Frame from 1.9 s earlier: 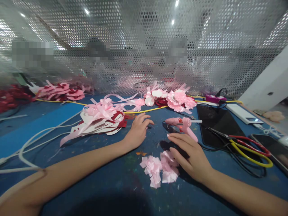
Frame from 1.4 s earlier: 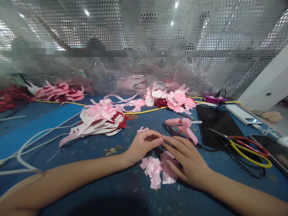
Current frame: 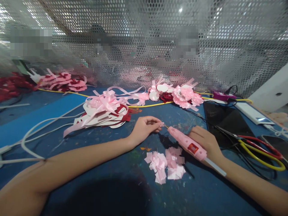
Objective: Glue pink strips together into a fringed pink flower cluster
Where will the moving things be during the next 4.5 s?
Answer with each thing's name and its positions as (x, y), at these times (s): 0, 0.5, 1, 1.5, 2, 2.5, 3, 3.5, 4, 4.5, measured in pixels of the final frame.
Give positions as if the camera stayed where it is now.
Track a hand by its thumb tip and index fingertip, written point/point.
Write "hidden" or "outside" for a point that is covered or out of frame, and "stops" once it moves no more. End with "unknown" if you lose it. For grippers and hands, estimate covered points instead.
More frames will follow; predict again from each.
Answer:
pink hot glue gun: (189, 145) (188, 145) (186, 137) (193, 120) stops
small pink ribbon strip: (162, 124) (162, 125) (164, 127) (168, 133) (175, 147) stops
left hand: (163, 124)/(162, 124) (164, 125)/(163, 126) (165, 126)/(163, 126) (170, 133)/(167, 134) (176, 145)/(175, 146) (177, 146)/(175, 146) (173, 145)/(175, 141) (175, 150)/(177, 150) stops
right hand: (186, 141)/(187, 144) (187, 140)/(190, 146) (185, 136)/(186, 137) (208, 134)/(216, 138) (182, 152)/(178, 153) (182, 154)/(178, 153) (183, 148)/(179, 149) stops

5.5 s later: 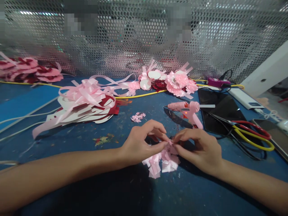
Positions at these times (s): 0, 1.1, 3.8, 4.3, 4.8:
left hand: (167, 144)/(164, 135) (168, 148)/(169, 143) (142, 100)/(149, 108) (146, 106)/(153, 110) (146, 109)/(152, 114)

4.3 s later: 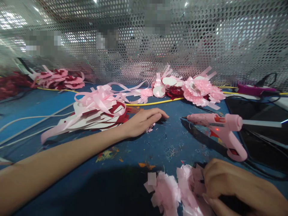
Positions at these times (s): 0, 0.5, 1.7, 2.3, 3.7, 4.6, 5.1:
pink hot glue gun: (220, 125) (220, 125) (220, 125) (220, 125) (220, 125) (234, 168) (231, 167)
small pink ribbon strip: hidden hidden (203, 179) (207, 186) (185, 146) (175, 129) (175, 130)
left hand: (161, 115)/(169, 120) (163, 120)/(169, 127) (203, 187)/(196, 179) (207, 189)/(209, 184) (188, 146)/(186, 145) (176, 129)/(175, 129) (175, 129)/(175, 129)

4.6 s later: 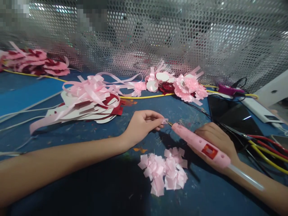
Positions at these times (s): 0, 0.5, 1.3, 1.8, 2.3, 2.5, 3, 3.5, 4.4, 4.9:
pink hot glue gun: (202, 148) (200, 147) (201, 120) stops
small pink ribbon strip: (165, 121) (165, 122) (168, 126) (179, 150) (179, 152) (180, 151) (180, 151) (180, 154) (180, 156) (180, 158)
left hand: (165, 121)/(165, 121) (165, 121)/(164, 121) (169, 127)/(167, 127) (177, 150)/(177, 149) (178, 152)/(178, 152) (177, 151)/(179, 149) (176, 152)/(180, 149) (174, 153)/(180, 143) (175, 155)/(177, 156) (173, 156)/(175, 158)
right hand: (199, 139)/(192, 142) (198, 138)/(194, 144) (218, 132)/(236, 141) (182, 155)/(180, 152) (184, 155)/(181, 154) (186, 155)/(183, 155) (185, 156)/(183, 157) (185, 158)/(182, 159) (182, 160)/(183, 161) (182, 161)/(183, 162)

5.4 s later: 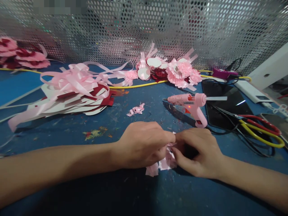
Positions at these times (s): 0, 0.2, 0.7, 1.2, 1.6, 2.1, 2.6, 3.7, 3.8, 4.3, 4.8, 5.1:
small pink ribbon strip: (171, 145) (171, 144) (170, 143) (162, 130) (155, 121) (148, 110) (143, 108) (144, 102) (143, 102) (142, 99) (139, 100) (145, 97)
left hand: (163, 143)/(167, 144) (162, 143)/(167, 144) (166, 143)/(169, 143) (163, 145)/(165, 149) (160, 146)/(166, 150) (147, 112)/(149, 109) (145, 105)/(145, 109) (144, 100)/(147, 98) (143, 98)/(146, 99) (142, 96)/(145, 95) (140, 92)/(144, 97) (144, 104)/(146, 92)
right hand: (173, 149)/(174, 148) (173, 147)/(174, 148) (174, 147)/(173, 147) (172, 149)/(177, 153) (171, 150)/(181, 153) (176, 145)/(183, 149) (175, 145)/(178, 148) (174, 145)/(175, 147) stops

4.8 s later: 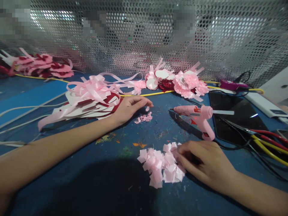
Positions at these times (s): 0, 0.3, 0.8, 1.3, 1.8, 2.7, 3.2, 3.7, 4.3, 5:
small pink ribbon strip: (148, 109) (153, 106) (152, 106) (149, 104) (150, 105) (177, 147) (178, 148) (181, 148) (160, 121) (144, 99)
left hand: (149, 101)/(153, 106) (152, 112)/(155, 102) (152, 111)/(152, 102) (151, 109)/(151, 101) (150, 104)/(151, 102) (173, 150)/(178, 127) (176, 151)/(184, 132) (179, 154)/(183, 134) (148, 103)/(147, 100) (143, 96)/(143, 108)
right hand: (180, 155)/(181, 158) (180, 156)/(181, 158) (180, 155)/(181, 158) (180, 155)/(182, 159) (180, 155)/(181, 159) (179, 154)/(179, 152) (181, 153)/(180, 154) (181, 148)/(193, 154) (182, 154)/(195, 164) (181, 156)/(195, 167)

